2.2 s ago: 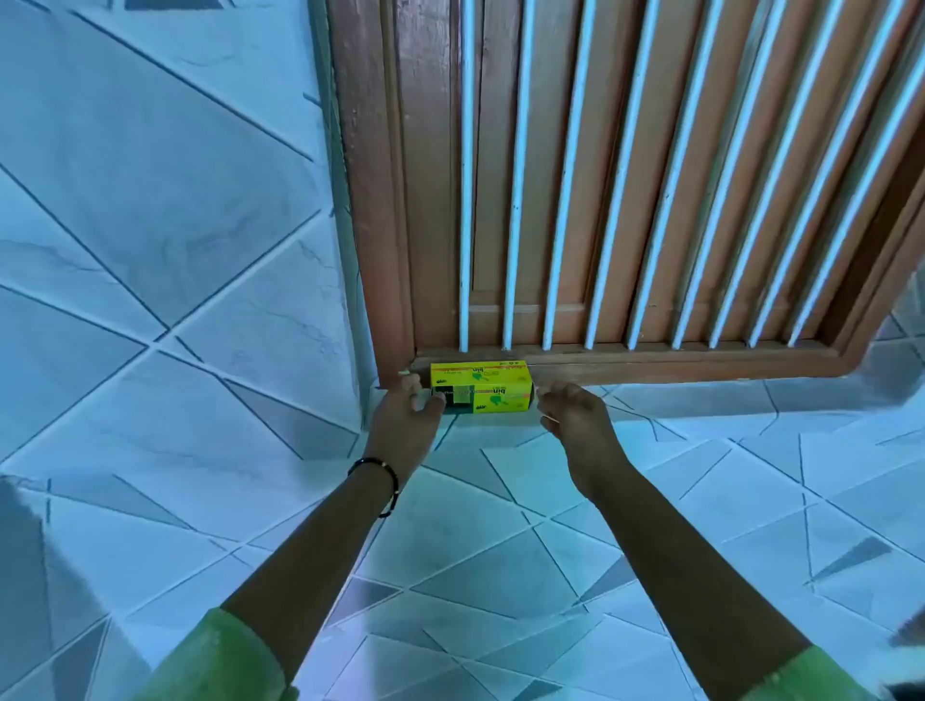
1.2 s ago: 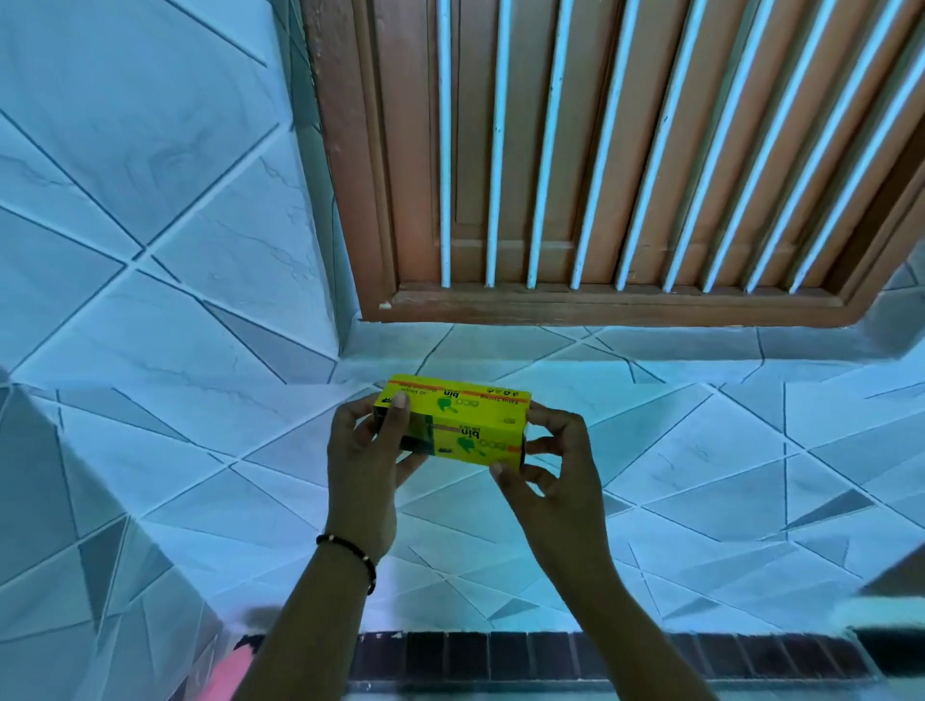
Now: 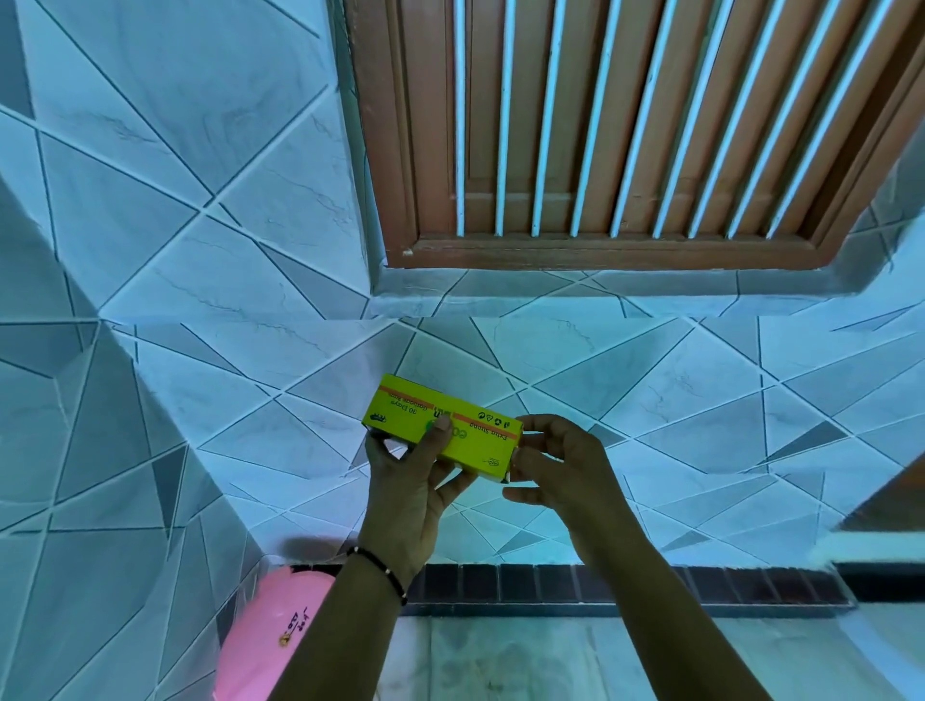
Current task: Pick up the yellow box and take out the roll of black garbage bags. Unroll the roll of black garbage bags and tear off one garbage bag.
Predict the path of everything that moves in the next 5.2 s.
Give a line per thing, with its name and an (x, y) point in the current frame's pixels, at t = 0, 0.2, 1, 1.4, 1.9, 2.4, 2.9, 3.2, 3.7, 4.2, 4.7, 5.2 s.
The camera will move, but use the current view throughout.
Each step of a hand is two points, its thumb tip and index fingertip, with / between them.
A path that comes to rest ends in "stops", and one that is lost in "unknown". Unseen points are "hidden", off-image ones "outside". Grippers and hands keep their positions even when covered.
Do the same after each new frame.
yellow cardboard box: (442, 426) (447, 430) (446, 422) (427, 411) (461, 411) (449, 406) (418, 396) (401, 366) (453, 264) stops
roll of black garbage bags: hidden hidden hidden hidden hidden (511, 461) (517, 446) (541, 425) (561, 393) (559, 378) (552, 390) (525, 412)
left hand: (447, 425)/(416, 407) (450, 430)/(418, 406) (445, 421)/(461, 405) (431, 404)/(411, 392) (493, 430)/(450, 383) (469, 411)/(430, 377) (431, 392)/(393, 382) (406, 364)/(358, 348) (463, 265)/(421, 252) (455, 271)/(404, 248) (510, 326)/(485, 288) (510, 429)/(505, 398)
right hand: (501, 446)/(506, 428) (506, 456)/(509, 426) (487, 449)/(529, 450) (513, 461)/(515, 451) (508, 450)/(482, 452) (489, 483)/(477, 454) (528, 457)/(510, 442) (573, 448)/(557, 437) (591, 424)/(581, 413) (595, 406)/(581, 397) (577, 399)/(569, 398) (523, 417)/(510, 405)

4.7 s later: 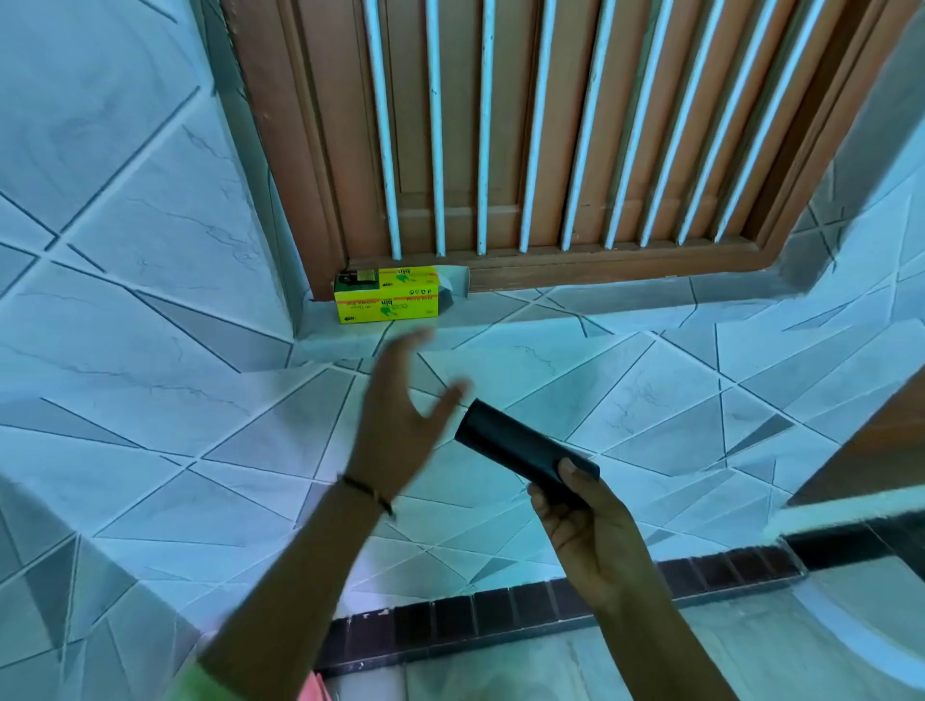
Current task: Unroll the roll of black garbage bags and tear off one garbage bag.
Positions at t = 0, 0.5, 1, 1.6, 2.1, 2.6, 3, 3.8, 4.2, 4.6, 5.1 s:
roll of black garbage bags: (526, 452) (499, 492) (486, 553) (537, 620) (601, 602) (576, 598) (537, 607) (531, 598) (570, 593) (602, 591) (588, 607)
black garbage bag: hidden hidden hidden (444, 589) (411, 590) (454, 648) (474, 631) (462, 616) (444, 615) (438, 621) (439, 633)
left hand: (468, 378)/(433, 331) (483, 516)/(471, 468) (423, 510)/(437, 524) (381, 526)/(395, 547) (244, 558)/(245, 608) (333, 543)/(305, 511) (507, 573)/(508, 525) (445, 538)/(452, 556) (386, 534)/(389, 554) (332, 564)/(333, 583) (359, 570)/(359, 542)
right hand: (561, 470)/(546, 454) (501, 515)/(479, 480) (492, 526)/(471, 525) (517, 585)/(481, 557) (597, 592)/(550, 560) (541, 590)/(517, 578) (512, 627)/(475, 592) (511, 562)/(463, 552) (543, 574)/(505, 565) (578, 583)/(531, 558) (550, 579)/(519, 571)

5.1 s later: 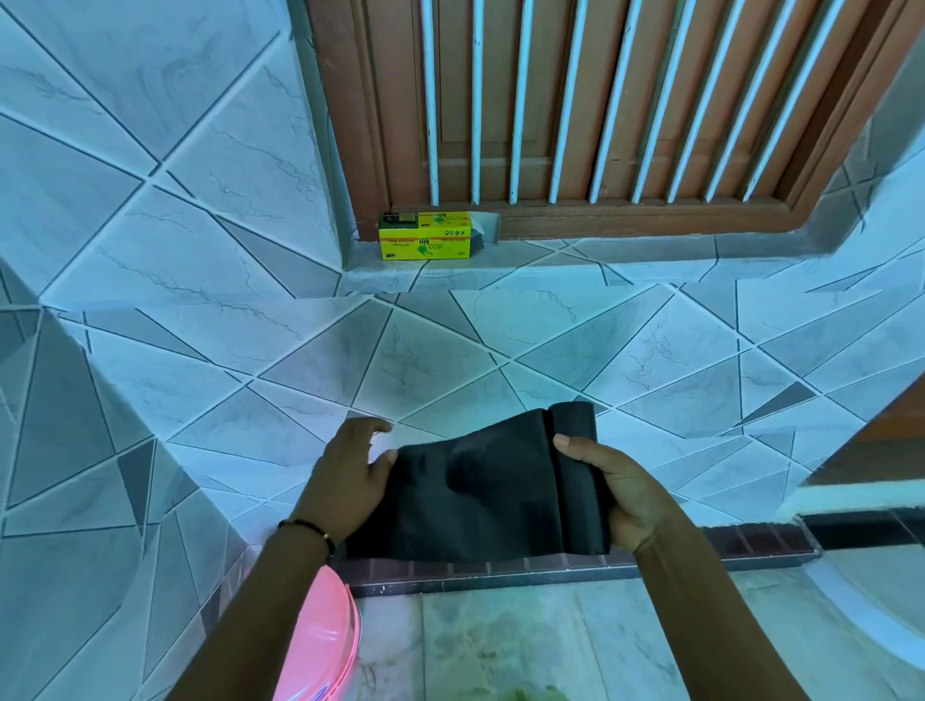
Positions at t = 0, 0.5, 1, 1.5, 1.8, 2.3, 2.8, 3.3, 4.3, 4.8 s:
roll of black garbage bags: (580, 477) (553, 485) (574, 486) (571, 484) (569, 485) (561, 458) (555, 452) (552, 483) (534, 465) (544, 462)
black garbage bag: (455, 499) (498, 521) (445, 516) (483, 522) (499, 502) (505, 488) (498, 490) (453, 501) (450, 522) (447, 499)
left hand: (391, 453)/(392, 433) (498, 429)/(482, 449) (467, 431)/(466, 446) (499, 443)/(491, 480) (490, 430)/(508, 459) (492, 413)/(523, 433) (485, 387)/(517, 402) (485, 416)/(472, 449) (467, 389)/(444, 436) (430, 383)/(427, 416)
right hand: (549, 450)/(525, 452) (531, 448)/(500, 451) (552, 455)/(524, 454) (538, 457)/(522, 453) (535, 441)/(496, 440) (543, 423)/(480, 414) (550, 416)/(488, 398) (540, 436)/(495, 419) (495, 416)/(497, 407) (513, 408)/(518, 405)

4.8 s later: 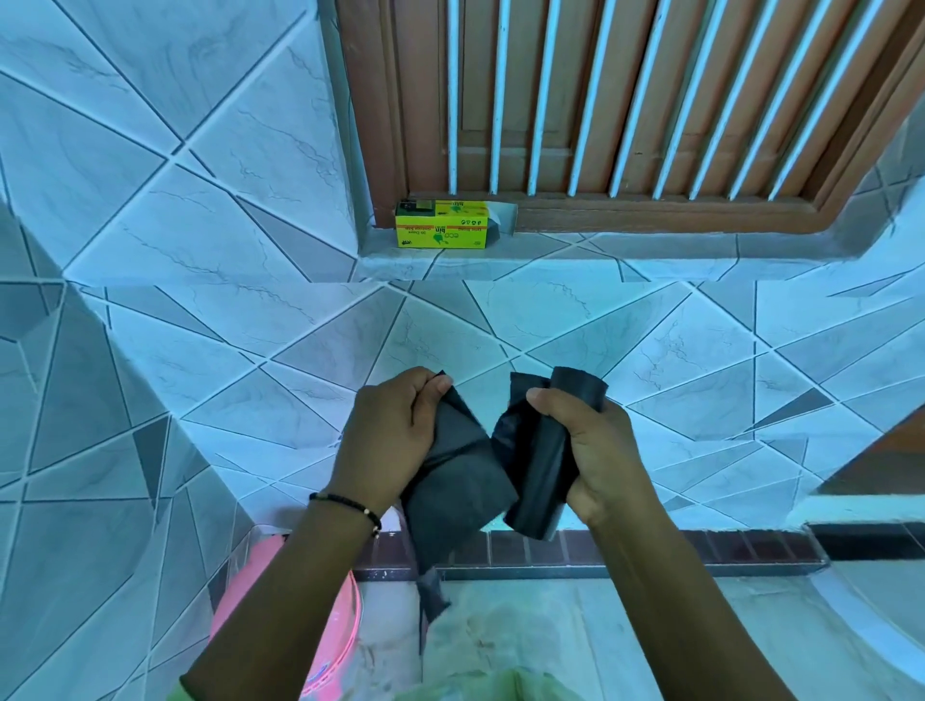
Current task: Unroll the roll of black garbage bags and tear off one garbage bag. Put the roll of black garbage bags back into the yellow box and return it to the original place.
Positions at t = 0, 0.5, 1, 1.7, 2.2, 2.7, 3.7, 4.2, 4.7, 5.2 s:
yellow cardboard box: (441, 224) (441, 224) (441, 224) (441, 224) (441, 224) (449, 223) (431, 289) (402, 361) (435, 363) (464, 365)
roll of black garbage bags: (552, 452) (615, 437) (555, 416) (438, 396) (508, 308) (550, 243) (520, 265) (485, 362) (519, 346) (533, 353)
black garbage bag: (454, 484) (425, 473) (483, 548) (368, 492) (401, 369) (412, 318) (455, 378) (404, 462) (416, 486) (443, 473)
left hand: (442, 369)/(437, 402) (409, 373)/(405, 389) (531, 464)/(520, 430) (409, 400)/(432, 368) (440, 289)/(432, 272) (448, 236)/(445, 193) (444, 314)/(414, 289) (410, 381)/(387, 332) (446, 391)/(422, 337) (478, 393)/(456, 334)
right hand: (524, 397)/(529, 395) (596, 375)/(589, 380) (563, 350)/(542, 368) (467, 411)/(461, 353) (518, 321)/(520, 294) (562, 249)/(561, 237) (520, 292)/(522, 246) (488, 387)/(479, 340) (518, 367)/(511, 321) (517, 371)/(506, 326)

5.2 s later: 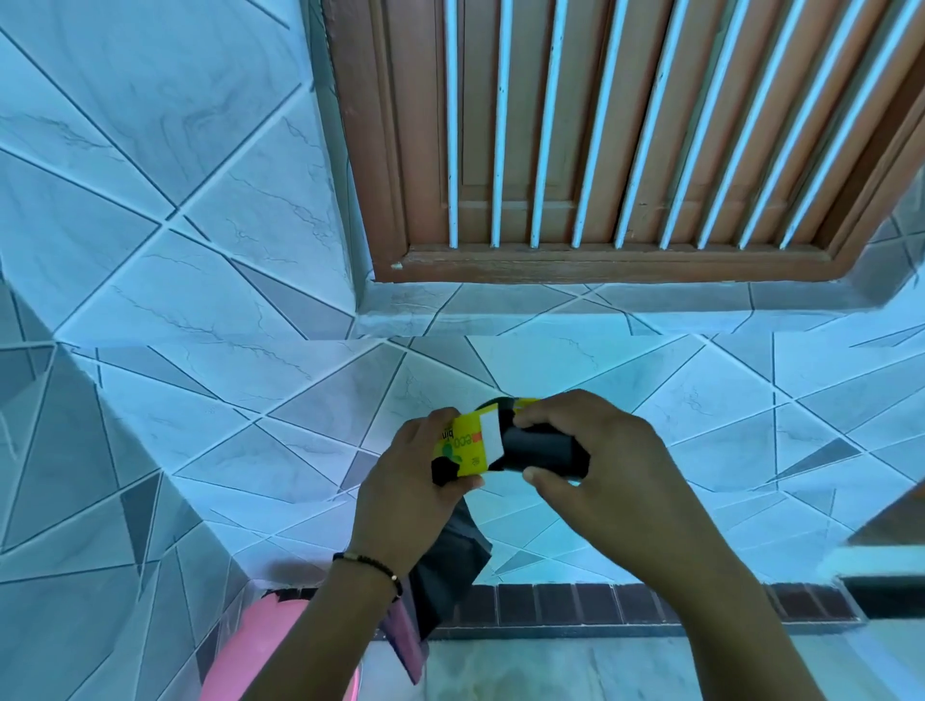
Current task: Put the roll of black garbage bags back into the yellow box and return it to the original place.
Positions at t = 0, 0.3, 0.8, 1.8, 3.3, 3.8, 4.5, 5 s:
yellow cardboard box: (465, 442) (486, 431) (499, 425) (526, 439) (512, 374) (474, 292) (458, 275) (458, 279)
roll of black garbage bags: (541, 448) (544, 405) hidden hidden hidden hidden hidden hidden
black garbage bag: (442, 571) (462, 569) (475, 565) (493, 558) (450, 517) (439, 398) (441, 373) (451, 386)
left hand: (481, 476)/(456, 409) (512, 479)/(483, 418) (521, 475)/(490, 420) (545, 476)/(516, 410) (484, 416)/(433, 370) (448, 308)/(441, 312) (438, 294)/(435, 282) (416, 315)/(432, 308)
right hand: (523, 468)/(510, 418) (525, 427)/(563, 367) (512, 407)/(535, 398) (538, 409)/(536, 388) (548, 371)/(549, 320) (501, 307)/(517, 274) (483, 288)/(501, 282) (466, 422)/(469, 425)

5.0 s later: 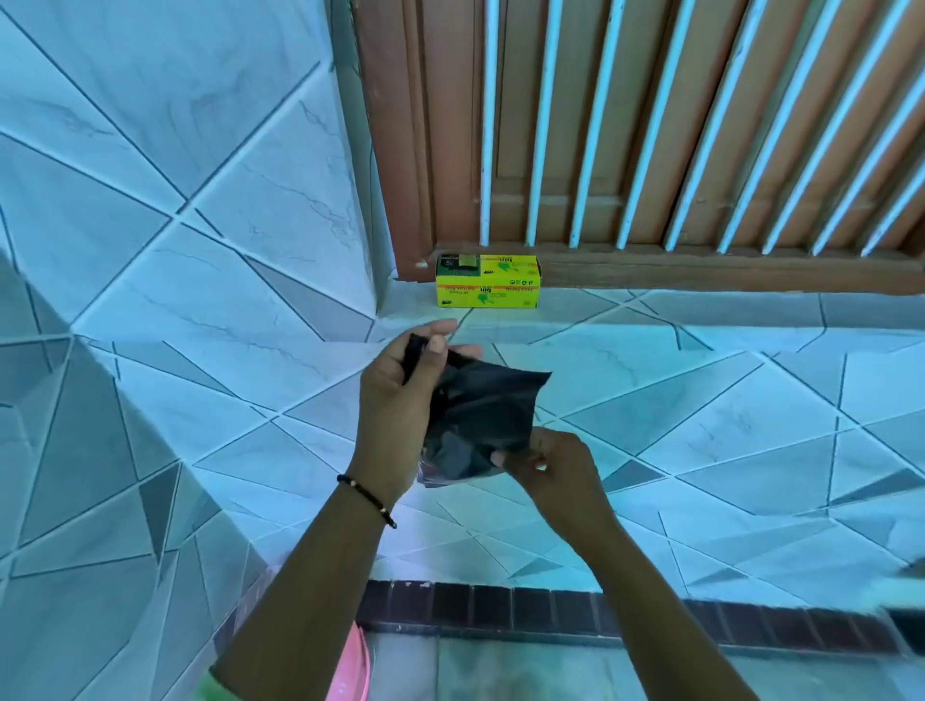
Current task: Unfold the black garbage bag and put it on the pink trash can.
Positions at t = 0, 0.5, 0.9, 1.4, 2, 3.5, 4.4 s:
black garbage bag: (477, 415) (472, 508) (476, 663) outside outside outside outside
left hand: (441, 336)/(459, 327) (463, 555)/(468, 565) (462, 640)/(471, 645) outside outside (404, 697)/outside outside
right hand: (492, 452)/(494, 456) (519, 454)/(491, 474) (511, 582)/(500, 571) outside outside outside outside

